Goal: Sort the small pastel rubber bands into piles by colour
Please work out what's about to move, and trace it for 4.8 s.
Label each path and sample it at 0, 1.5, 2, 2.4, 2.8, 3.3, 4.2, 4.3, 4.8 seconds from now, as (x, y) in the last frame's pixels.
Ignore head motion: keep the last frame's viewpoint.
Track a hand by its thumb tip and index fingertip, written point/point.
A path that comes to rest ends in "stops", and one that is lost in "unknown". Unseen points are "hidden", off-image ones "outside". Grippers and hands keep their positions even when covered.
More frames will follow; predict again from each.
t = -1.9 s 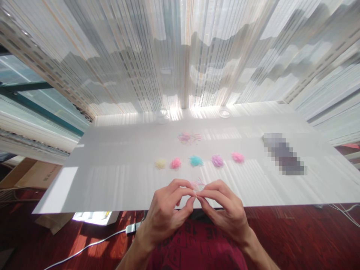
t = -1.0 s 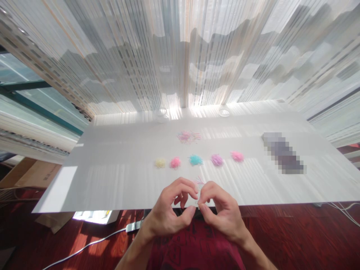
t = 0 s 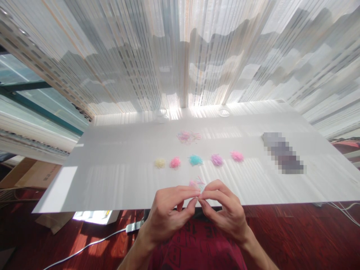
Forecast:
pale yellow rubber band: (199, 197) (200, 197) (202, 202) (205, 207) (204, 200) (200, 197) (197, 200) (197, 202) (159, 166)
left hand: (194, 200)/(201, 196) (196, 198)/(200, 198) (194, 202)/(197, 205) (201, 207)/(201, 211) (201, 206)/(203, 198) (200, 198)/(198, 204) (196, 206)/(194, 208) (195, 207)/(195, 207) (157, 167)/(158, 170)
right hand: (203, 198)/(199, 199) (204, 198)/(201, 197) (207, 203)/(208, 207) (208, 207)/(209, 211) (205, 200)/(206, 204) (202, 199)/(199, 192) (198, 195)/(197, 198) (196, 194)/(195, 196) (199, 182)/(197, 185)

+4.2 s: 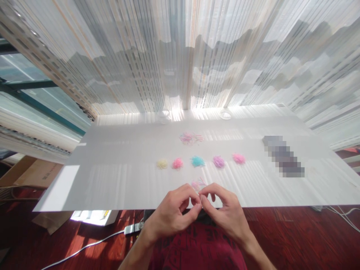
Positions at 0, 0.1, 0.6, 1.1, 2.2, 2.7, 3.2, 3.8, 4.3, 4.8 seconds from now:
pale yellow rubber band: (200, 201) (200, 203) (162, 166) (159, 164) hidden hidden hidden hidden hidden hidden
pale yellow rubber band: hidden hidden hidden hidden (200, 186) (206, 184) (199, 186) (201, 186) (174, 179) (160, 162)
left hand: (199, 206)/(197, 209) (198, 207)/(198, 207) (160, 168)/(161, 170) (155, 165)/(157, 165) (193, 189)/(196, 185) (198, 191)/(200, 184) (195, 188)/(199, 188) (198, 187)/(200, 189) (173, 178)/(173, 183) (158, 162)/(159, 163)
right hand: (201, 195)/(200, 199) (199, 194)/(198, 197) (202, 183)/(199, 186) (220, 177)/(218, 179) (204, 188)/(201, 188) (208, 186)/(206, 188) (202, 185)/(201, 190) (203, 186)/(202, 191) (198, 184)/(196, 188) (210, 175)/(209, 177)

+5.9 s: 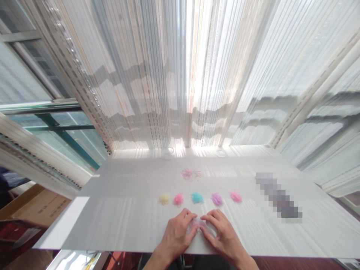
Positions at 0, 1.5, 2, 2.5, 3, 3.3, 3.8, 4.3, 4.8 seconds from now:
pale yellow rubber band: hidden hidden hidden hidden hidden (203, 230) (204, 229) (201, 226) (199, 222)
left hand: (194, 225)/(199, 218) (198, 223)/(201, 224) (196, 219)/(199, 223) (195, 220)/(198, 222) (192, 221)/(197, 219) (194, 222)/(199, 221) (197, 228)/(200, 222) stops
right hand: (203, 225)/(201, 221) (205, 223)/(203, 223) (207, 222)/(205, 223) (207, 222)/(204, 223) (206, 233)/(203, 234) (206, 231)/(205, 235) (207, 229)/(206, 233) (204, 227)/(204, 231) (203, 226)/(200, 223)

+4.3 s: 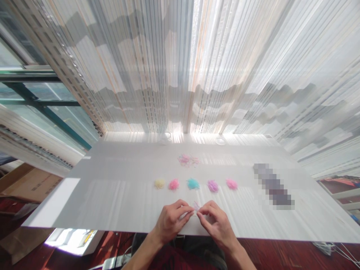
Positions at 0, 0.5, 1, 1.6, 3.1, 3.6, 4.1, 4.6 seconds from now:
pale yellow rubber band: (195, 211) (193, 208) (192, 207) (181, 196) (160, 181) hidden hidden hidden
left hand: (191, 213)/(195, 211) (189, 210)/(194, 209) (189, 209)/(192, 208) (179, 199)/(181, 199) (158, 184)/(160, 180) (157, 188)/(159, 182) (181, 211)/(186, 209) (192, 212)/(194, 205)
right hand: (199, 212)/(198, 216) (197, 211)/(195, 209) (196, 209)/(194, 209) (198, 206)/(196, 208) (198, 207)/(196, 211) (201, 215)/(196, 214) (197, 214)/(196, 218) (201, 211)/(199, 213)

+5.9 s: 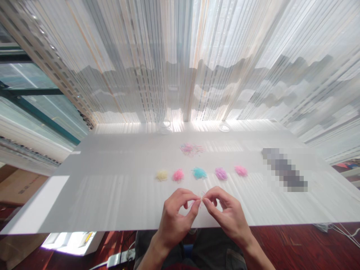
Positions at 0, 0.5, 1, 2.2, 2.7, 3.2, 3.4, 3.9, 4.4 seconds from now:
pale translucent rubber band: (201, 199) (201, 199) (200, 199) (199, 197) (201, 200) (202, 204) (203, 206) stops
left hand: (197, 201)/(200, 201) (199, 199)/(201, 204) (198, 200)/(200, 204) (197, 198)/(195, 202) (198, 203)/(201, 206) (197, 206)/(202, 211) (198, 208)/(203, 211) stops
right hand: (204, 198)/(204, 203) (204, 200)/(201, 202) (203, 201)/(200, 202) (204, 201)/(200, 200) (206, 203)/(201, 204) (207, 205)/(203, 209) (208, 206)/(204, 210) stops

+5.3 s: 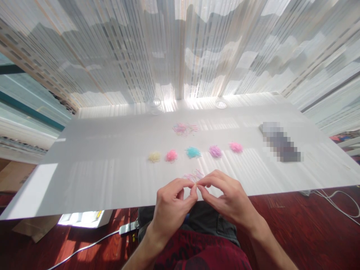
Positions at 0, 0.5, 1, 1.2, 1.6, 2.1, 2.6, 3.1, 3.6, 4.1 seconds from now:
pale translucent rubber band: (196, 184) (198, 184) (198, 184) (198, 182) (198, 182) (197, 183) (196, 189) (193, 185) (195, 186) (197, 191)
left hand: (193, 186)/(197, 189) (193, 187)/(197, 191) (193, 187)/(196, 187) (194, 188)/(197, 185) (195, 186)/(199, 183) (194, 186)/(196, 187) (191, 190)/(193, 191) (192, 188)/(190, 189) (193, 188)/(193, 189) (197, 194)/(194, 195)

